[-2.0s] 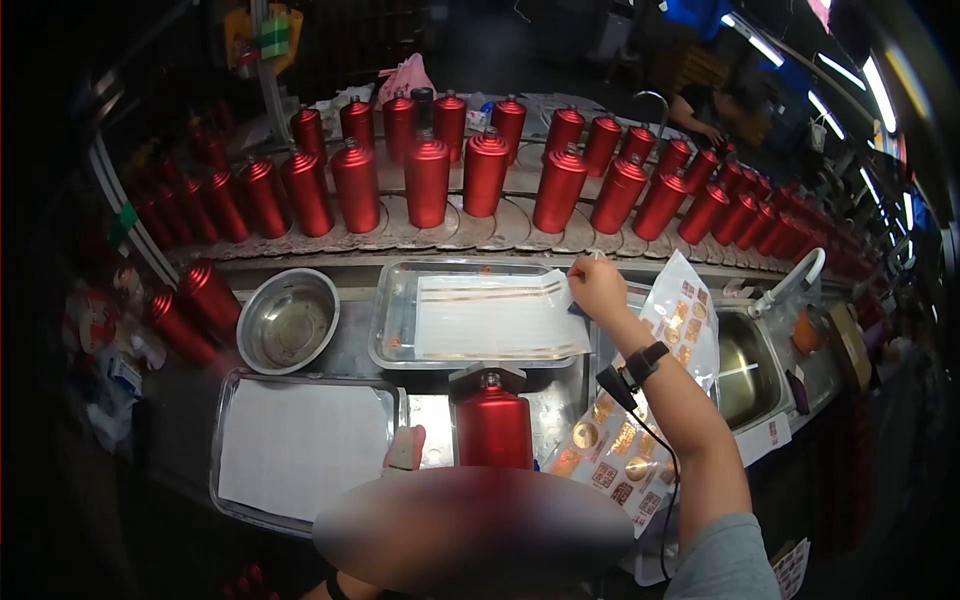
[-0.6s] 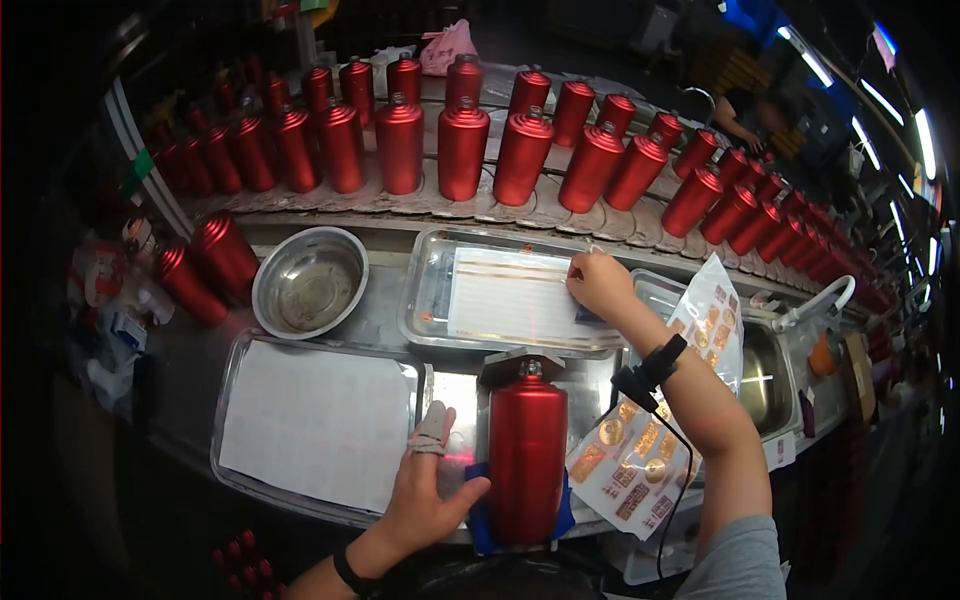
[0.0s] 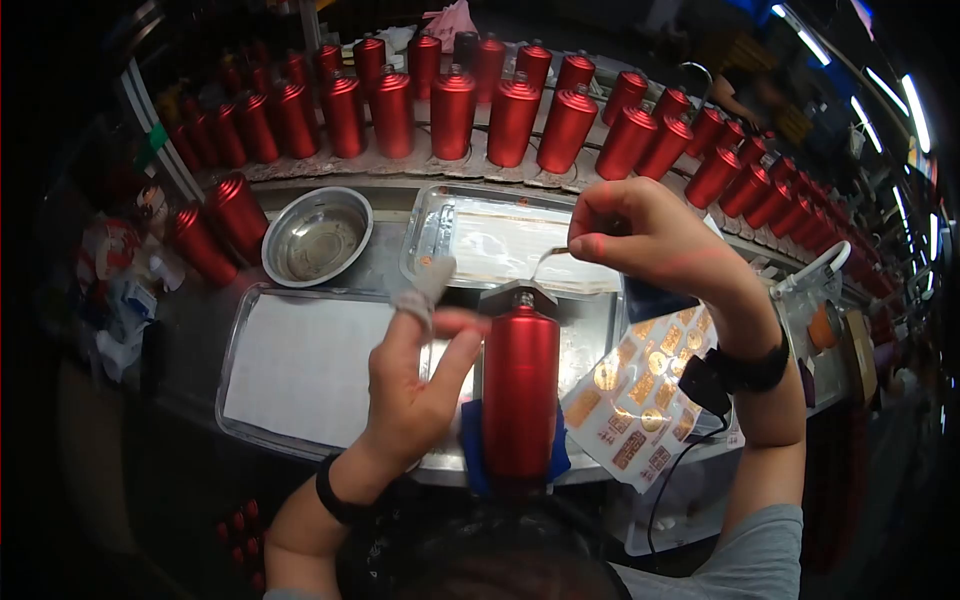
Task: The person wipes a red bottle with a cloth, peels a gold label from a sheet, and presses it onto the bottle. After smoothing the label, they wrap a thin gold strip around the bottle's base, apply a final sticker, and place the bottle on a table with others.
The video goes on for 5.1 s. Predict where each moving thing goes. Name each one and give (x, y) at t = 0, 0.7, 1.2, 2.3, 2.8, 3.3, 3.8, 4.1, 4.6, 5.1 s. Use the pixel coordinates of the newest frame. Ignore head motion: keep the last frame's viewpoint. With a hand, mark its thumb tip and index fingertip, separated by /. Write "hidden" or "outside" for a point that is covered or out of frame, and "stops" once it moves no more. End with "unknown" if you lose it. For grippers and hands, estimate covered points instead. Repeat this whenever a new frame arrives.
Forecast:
thin gold strip: (543, 259) (568, 486) (547, 500) (547, 464) (536, 465) (541, 465) (543, 463) (535, 464) (538, 465) (551, 459)
left hand: (473, 339)/(452, 276) (525, 483)/(540, 430) (530, 502)/(556, 453) (511, 464)/(480, 403) (493, 463)/(470, 409) (507, 465)/(475, 406) (498, 487)/(512, 471) (489, 489)/(497, 471) (495, 487)/(505, 474) (520, 482)/(534, 478)
right hand: (576, 247)/(582, 245) (618, 494)/(621, 490) (560, 515)/(559, 501) (584, 463)/(586, 468) (580, 463)/(582, 467) (577, 461)/(579, 465) (573, 460)/(577, 463) (569, 458)/(573, 463) (565, 457)/(569, 462) (562, 455)/(566, 460)

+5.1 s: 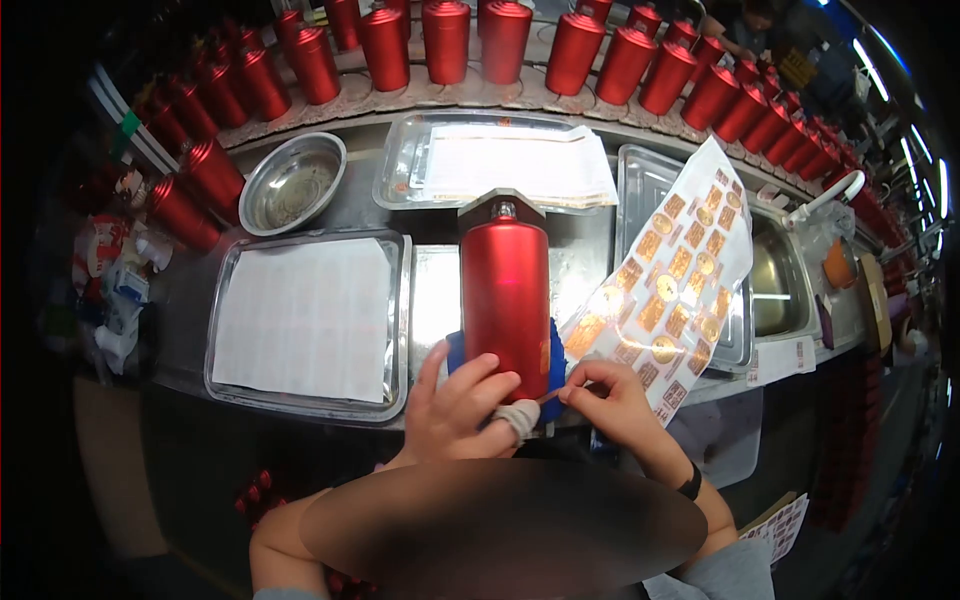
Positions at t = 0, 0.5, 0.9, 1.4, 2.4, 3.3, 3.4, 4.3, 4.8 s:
thin gold strip: (547, 396) (521, 405) (547, 399) (524, 406) (541, 402) (527, 405) (538, 402) (516, 405) (530, 403)
left hand: (510, 424)/(523, 417) (485, 408)/(483, 399) (523, 417)/(519, 409) (490, 416)/(494, 406) (515, 415)/(526, 412) (491, 414)/(505, 411) (511, 416)/(522, 409) (477, 407)/(478, 397) (493, 414)/(503, 411)
right hand: (561, 391)/(566, 397) (554, 401)/(559, 405) stops

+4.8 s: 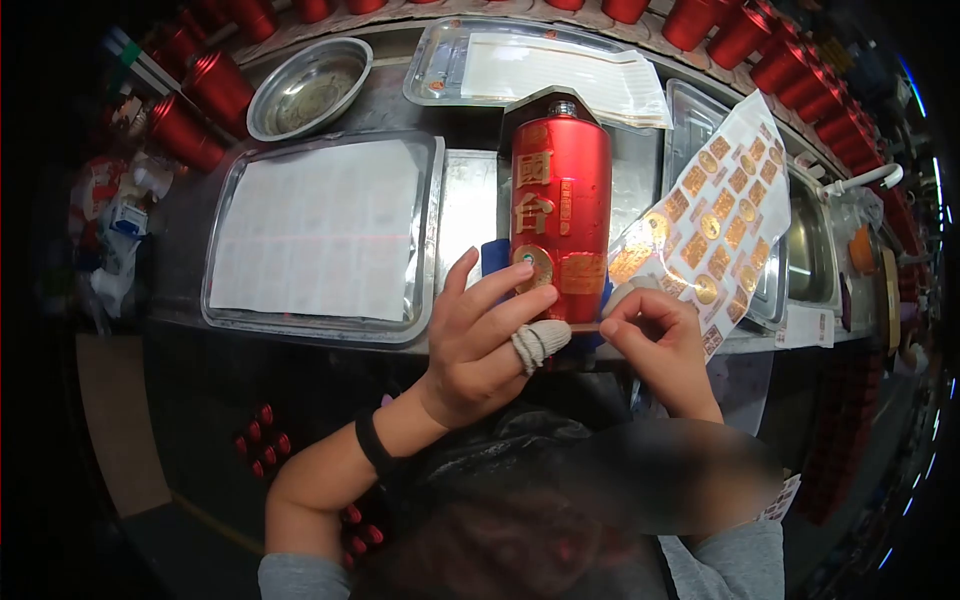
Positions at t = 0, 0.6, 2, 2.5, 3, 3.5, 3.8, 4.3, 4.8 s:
thin gold strip: (582, 327) (566, 328) (570, 332) (591, 327) (588, 328) (579, 328) (601, 325) (568, 331) (601, 321)
left hand: (537, 337)/(554, 333) (528, 331)/(525, 312) (516, 333)/(522, 319) (529, 333)/(550, 331) (555, 327)/(565, 313) (528, 334)/(542, 326) (573, 338)/(591, 330) (521, 332)/(529, 322) (579, 336)/(585, 326)
right hand: (603, 326)/(611, 333) (600, 335)/(606, 339) (643, 353)/(650, 360) (630, 327)/(635, 333) (609, 328)/(615, 332) (615, 329)/(619, 334) (607, 325)/(614, 329) (611, 341)/(615, 343) (600, 328)/(603, 330)

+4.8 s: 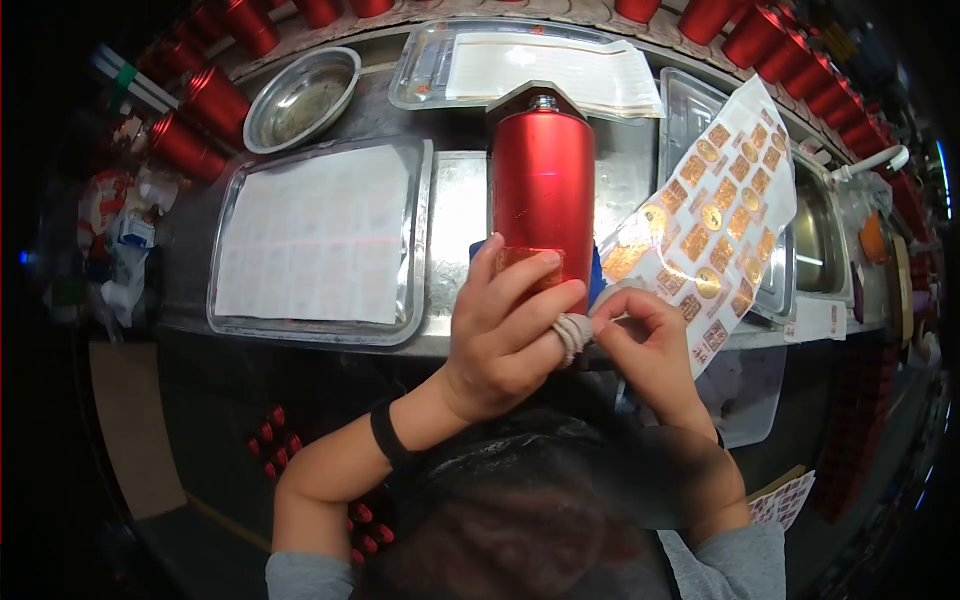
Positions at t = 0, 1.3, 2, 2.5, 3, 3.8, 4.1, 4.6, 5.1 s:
red bottle with gold lettering: (543, 210) (543, 215) (542, 212) (544, 216) (547, 216) (529, 215) (529, 220) (523, 221) (538, 214)
thin gold strip: (588, 319) (557, 326) (542, 328) (559, 326) (545, 328) (542, 327) (510, 331) (524, 328) (537, 325)
left hand: (565, 336)/(568, 325) (536, 327)/(548, 264) (513, 342)/(525, 323) (529, 344)/(545, 331) (535, 334)/(519, 251) (542, 325)/(524, 248) (525, 323)/(511, 254) (559, 324)/(575, 249) (532, 322)/(482, 224)
right hand: (589, 326)/(592, 328) (594, 326)/(599, 324) (553, 326)/(588, 312) (565, 330)/(586, 313) (593, 353)/(580, 343) (591, 346)/(579, 340) (545, 362)/(518, 341) (591, 345)/(580, 340) (594, 336)/(589, 330)

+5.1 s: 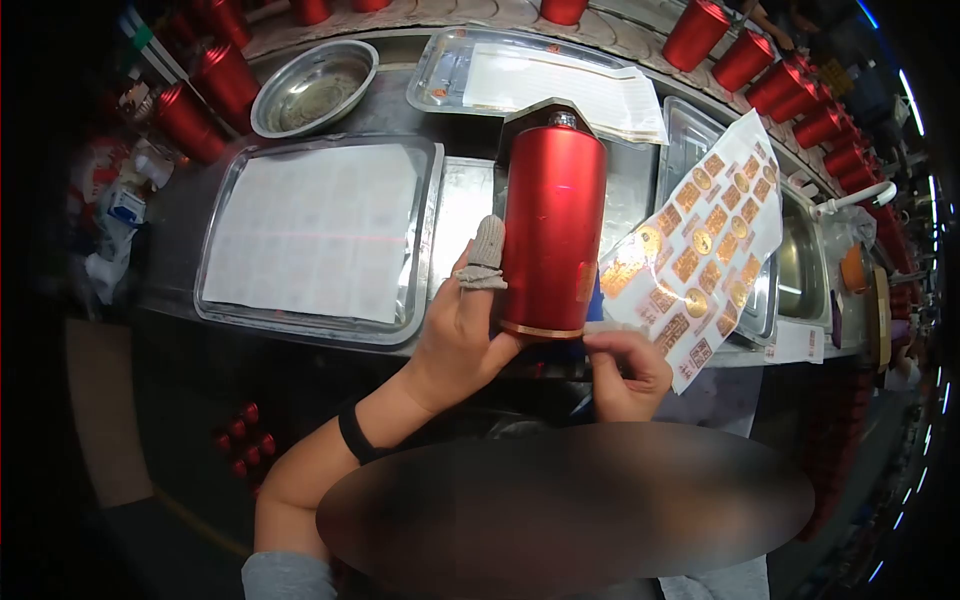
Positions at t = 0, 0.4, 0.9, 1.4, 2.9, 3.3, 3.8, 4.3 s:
thin gold strip: (542, 331) (553, 334) (555, 331) (565, 334) stops
left hand: (536, 329)/(499, 230) (560, 335)/(541, 227) (568, 332)/(541, 218) (570, 327)/(589, 254) (555, 333)/(564, 234) stops
right hand: (593, 345)/(589, 340) (596, 346)/(589, 339) (598, 347)/(592, 335) (590, 350)/(586, 339) (712, 307)/(714, 292) (765, 300)/(763, 294) (692, 387)/(710, 359) (696, 390)/(701, 376)

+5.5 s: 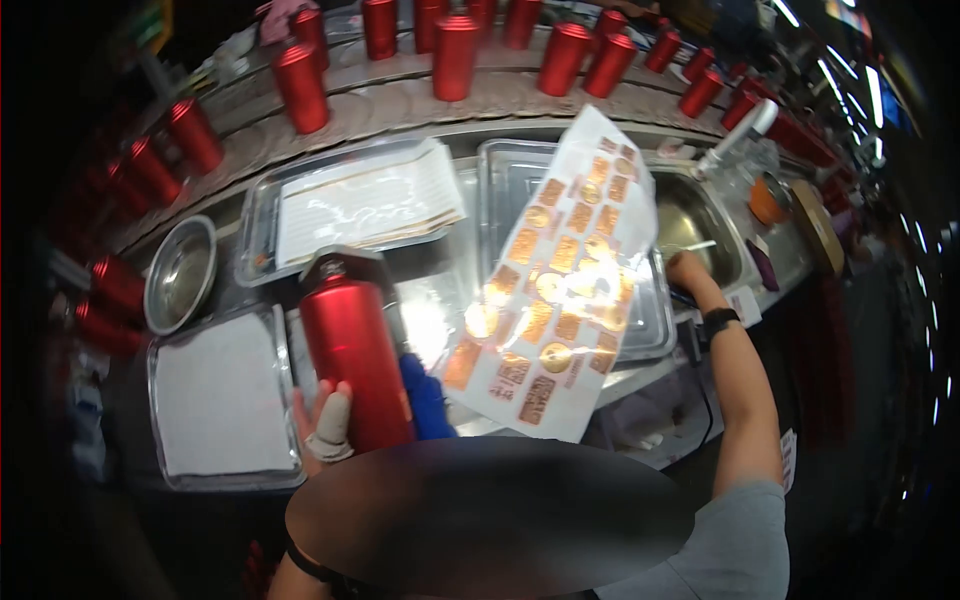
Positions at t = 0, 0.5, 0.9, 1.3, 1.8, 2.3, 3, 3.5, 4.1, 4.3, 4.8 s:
square gold character sticker: hidden (694, 301) (354, 356) (347, 369) (348, 362) (350, 355) stops
left hand: (397, 450)/(346, 394) (398, 455)/(305, 371) (387, 468)/(301, 374) (325, 365)/(313, 324) (328, 378)/(315, 335) (329, 373)/(314, 332) (331, 374)/(310, 331) (331, 377)/(308, 331) (317, 370)/(311, 328) (331, 375)/(313, 329) unknown
right hand: (664, 274)/(671, 270) (670, 252)/(671, 249) (355, 349)/(335, 335) (381, 408)/(355, 388) (356, 384)/(386, 337) (359, 375)/(385, 335) (358, 366)/(387, 334) (356, 367)/(387, 331) (367, 354)/(384, 331) (359, 360)/(385, 332) (359, 362)/(387, 331)

